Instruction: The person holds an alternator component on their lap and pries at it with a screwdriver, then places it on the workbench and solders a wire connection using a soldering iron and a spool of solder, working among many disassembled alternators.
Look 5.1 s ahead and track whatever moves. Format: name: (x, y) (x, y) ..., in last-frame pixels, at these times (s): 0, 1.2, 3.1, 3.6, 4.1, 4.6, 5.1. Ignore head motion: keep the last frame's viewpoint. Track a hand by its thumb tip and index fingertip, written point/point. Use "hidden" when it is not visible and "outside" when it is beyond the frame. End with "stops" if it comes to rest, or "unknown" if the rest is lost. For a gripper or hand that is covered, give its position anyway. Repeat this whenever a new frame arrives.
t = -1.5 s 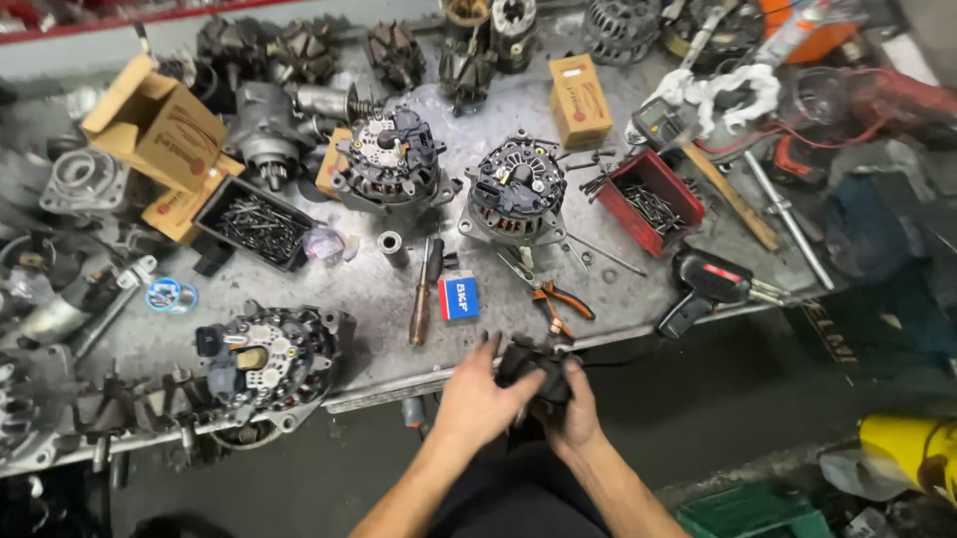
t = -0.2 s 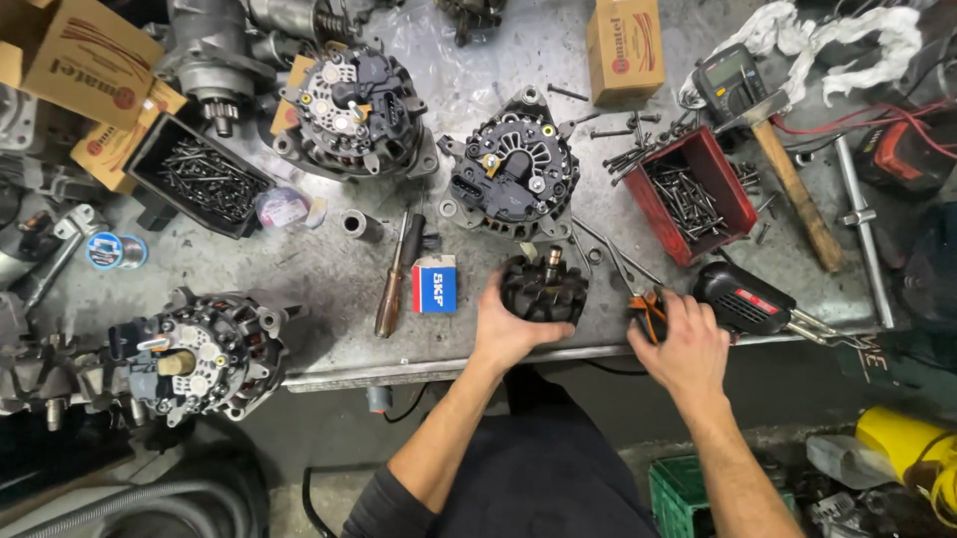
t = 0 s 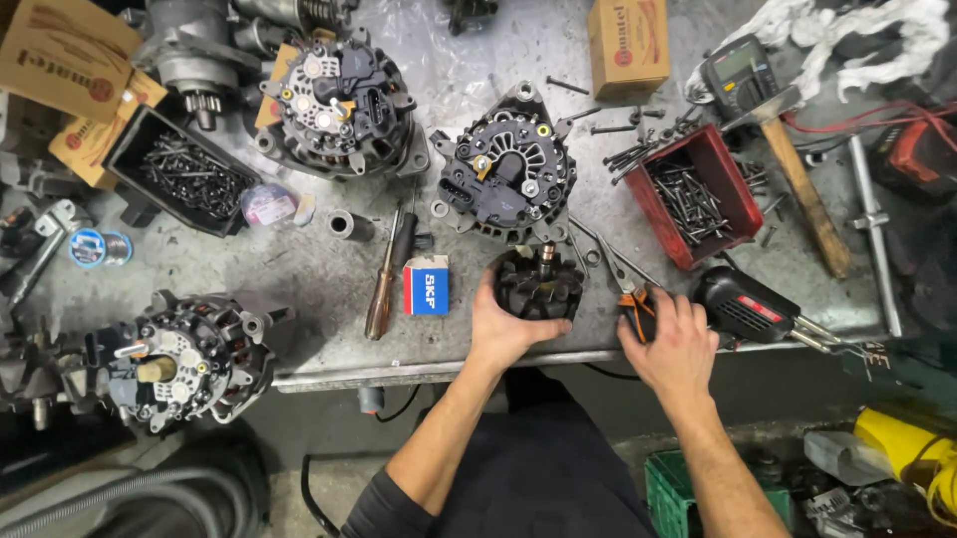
orange-handled pliers: (632, 294) (621, 295) hidden (618, 313) stops
blue spool of solder wire: (99, 248) (99, 248) (99, 248) (100, 253) (50, 318) (384, 513) outside
left hand: (566, 324)/(513, 257) (525, 319)/(478, 278) (41, 402)/(45, 385) (84, 299)/(83, 292) outside outside/(351, 522) outside

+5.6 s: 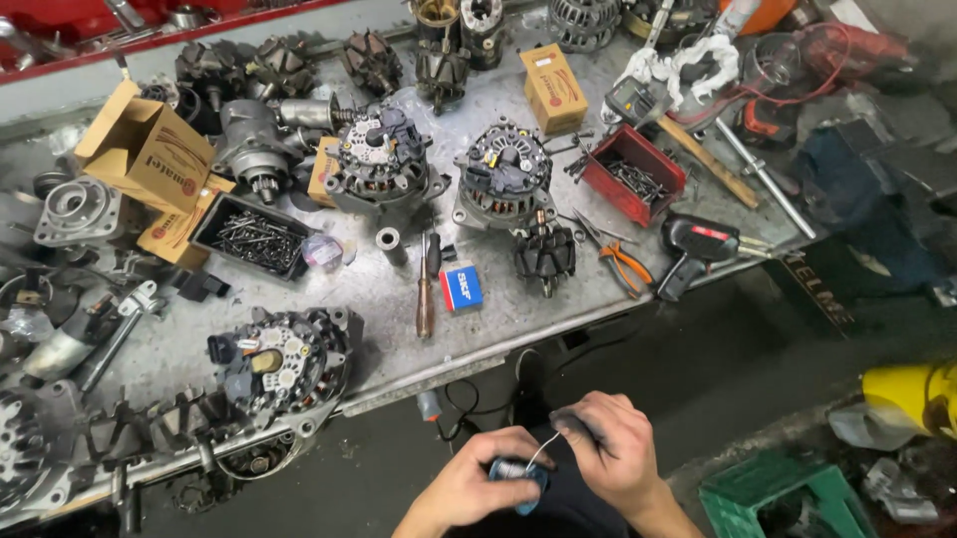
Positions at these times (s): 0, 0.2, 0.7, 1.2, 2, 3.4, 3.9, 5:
black alternator rotor: (544, 253) (544, 253) (544, 253) (537, 254) (540, 275) (529, 267) (543, 270) (534, 252)
blue spool of solder wire: (517, 480) (514, 440) (568, 359) (515, 309) (514, 321) (500, 296) (513, 303) (519, 367)
left hand: (536, 489)/(546, 469) (540, 441)/(547, 428) (572, 364)/(584, 361) (517, 308)/(519, 304) (524, 318)/(524, 309) (505, 295)/(505, 293) (516, 299)/(517, 296) (535, 372)/(535, 366)
right hand: (559, 418)/(561, 415) (559, 384)/(559, 377) (603, 307)/(603, 286) (544, 277)/(555, 238) (530, 292)/(570, 263) (527, 300)/(568, 260) (526, 301)/(563, 257) (557, 307)/(551, 301)

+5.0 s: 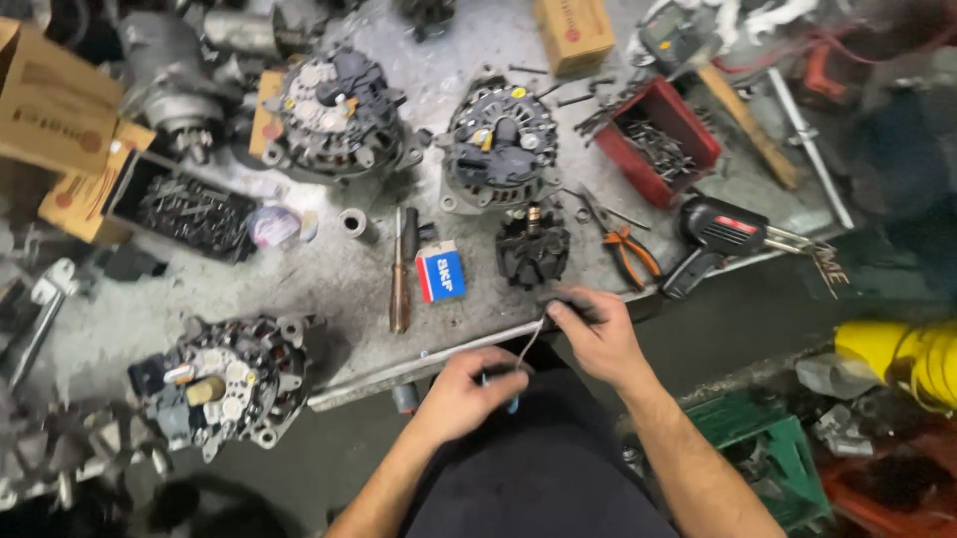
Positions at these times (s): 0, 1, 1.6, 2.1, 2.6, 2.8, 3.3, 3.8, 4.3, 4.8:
black alternator rotor: (532, 248) (532, 248) (532, 248) (532, 248) (532, 248) (532, 248) (532, 248) (532, 248) (535, 256) (540, 290)
blue spool of solder wire: (504, 389) (396, 457) (444, 462) (456, 353) (410, 393) (400, 438) (428, 354) (474, 304) hidden hidden
black soldering gun with red label: (724, 229) (740, 216) (884, 370) (913, 497) (844, 498) (817, 498) (755, 494) (781, 503) (807, 433) (802, 416)
left hand: (523, 387)/(525, 375) (392, 427)/(401, 424) (456, 443)/(454, 442) (471, 379)/(470, 335) (426, 378)/(425, 376) (413, 432)/(418, 419) (445, 379)/(450, 338) (495, 313)/(496, 289) (552, 293)/(489, 237) (499, 282)/(537, 251)
right hand: (556, 306)/(549, 295) (709, 249)/(795, 216) (794, 389)/(826, 356) (832, 482)/(832, 501) unknown

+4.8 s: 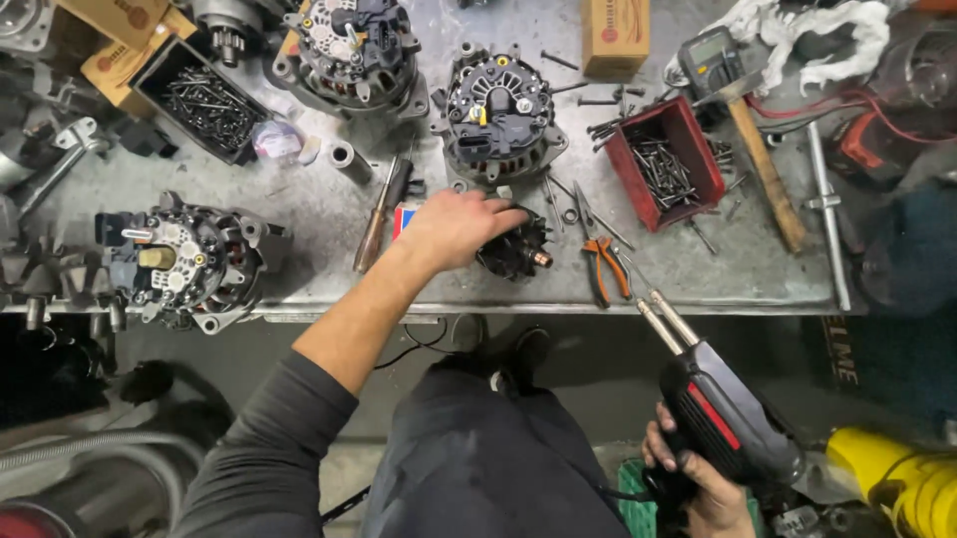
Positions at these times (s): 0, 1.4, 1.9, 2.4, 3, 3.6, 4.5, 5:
black alternator rotor: (511, 245) (498, 241) (457, 250) stops
blue spool of solder wire: hidden hidden (433, 294) (490, 357) (490, 366) (504, 361) (529, 364) (530, 365)
black soldering gun with red label: (725, 417) (695, 371) (708, 358) (699, 322) (689, 284) stops
left hand: (477, 236)/(520, 214) (494, 268)/(470, 222) (461, 284)/(449, 276) (509, 372)/(487, 326) (502, 362)/(483, 338) (512, 349)/(504, 336) (514, 350)/(510, 332) (515, 350)/(511, 332)
right hand: (687, 462)/(671, 401) (664, 421)/(656, 358) (676, 406)/(664, 345) (697, 374)/(650, 325) (708, 340)/(649, 299) (718, 335)/(650, 302) (707, 343)/(638, 294) (710, 343)/(640, 295)

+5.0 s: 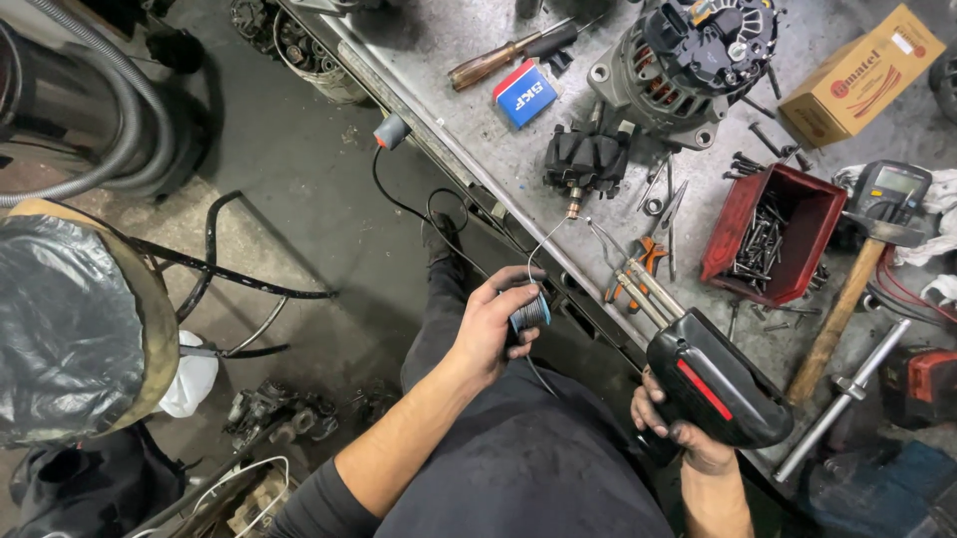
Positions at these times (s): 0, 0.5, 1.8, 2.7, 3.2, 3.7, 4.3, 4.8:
blue spool of solder wire: (528, 312) (531, 312) (546, 258) (548, 251) (552, 247) stops
black soldering gun with red label: (718, 383) (716, 378) (682, 323) (680, 326) stops
left hand: (532, 289)/(541, 275) (534, 291)/(542, 277) (551, 276)/(554, 228) (553, 276)/(555, 223) (560, 270)/(562, 223) stops
right hand: (679, 440)/(657, 357) (680, 436)/(662, 351) (634, 364)/(645, 311) (630, 364)/(645, 321) (621, 360)/(637, 322) stops

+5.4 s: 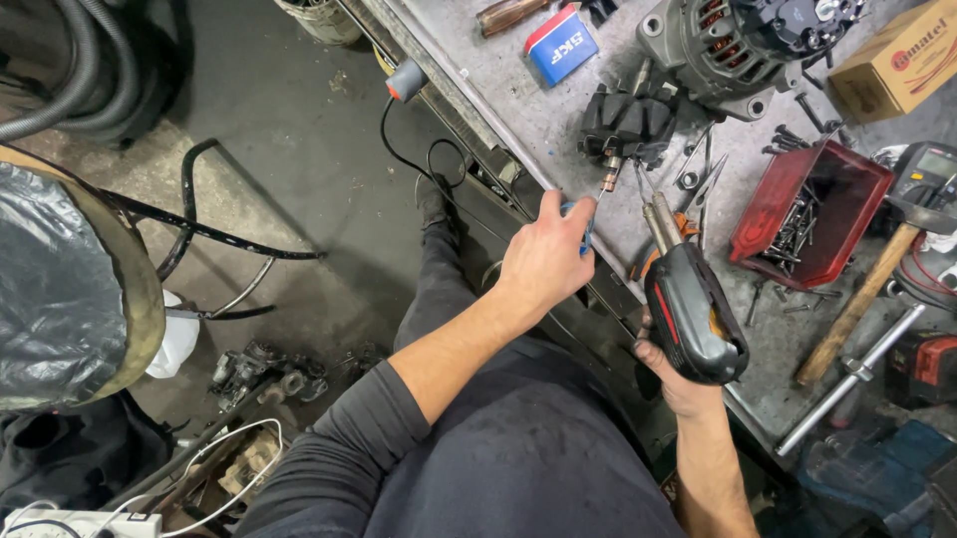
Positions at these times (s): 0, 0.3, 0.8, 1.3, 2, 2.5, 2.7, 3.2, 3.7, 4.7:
blue spool of solder wire: (580, 229) (582, 229) (582, 230) (571, 245) (567, 248) (566, 249) (565, 249) (561, 251) (555, 251) (545, 254)
left hand: (584, 253)/(590, 206) (585, 255)/(590, 209) (588, 254)/(592, 206) (579, 270)/(579, 217) (575, 271)/(576, 218) (572, 271)/(573, 218) (571, 270)/(573, 218) (567, 271)/(569, 221) (565, 269)/(561, 219) (552, 272)/(550, 223)

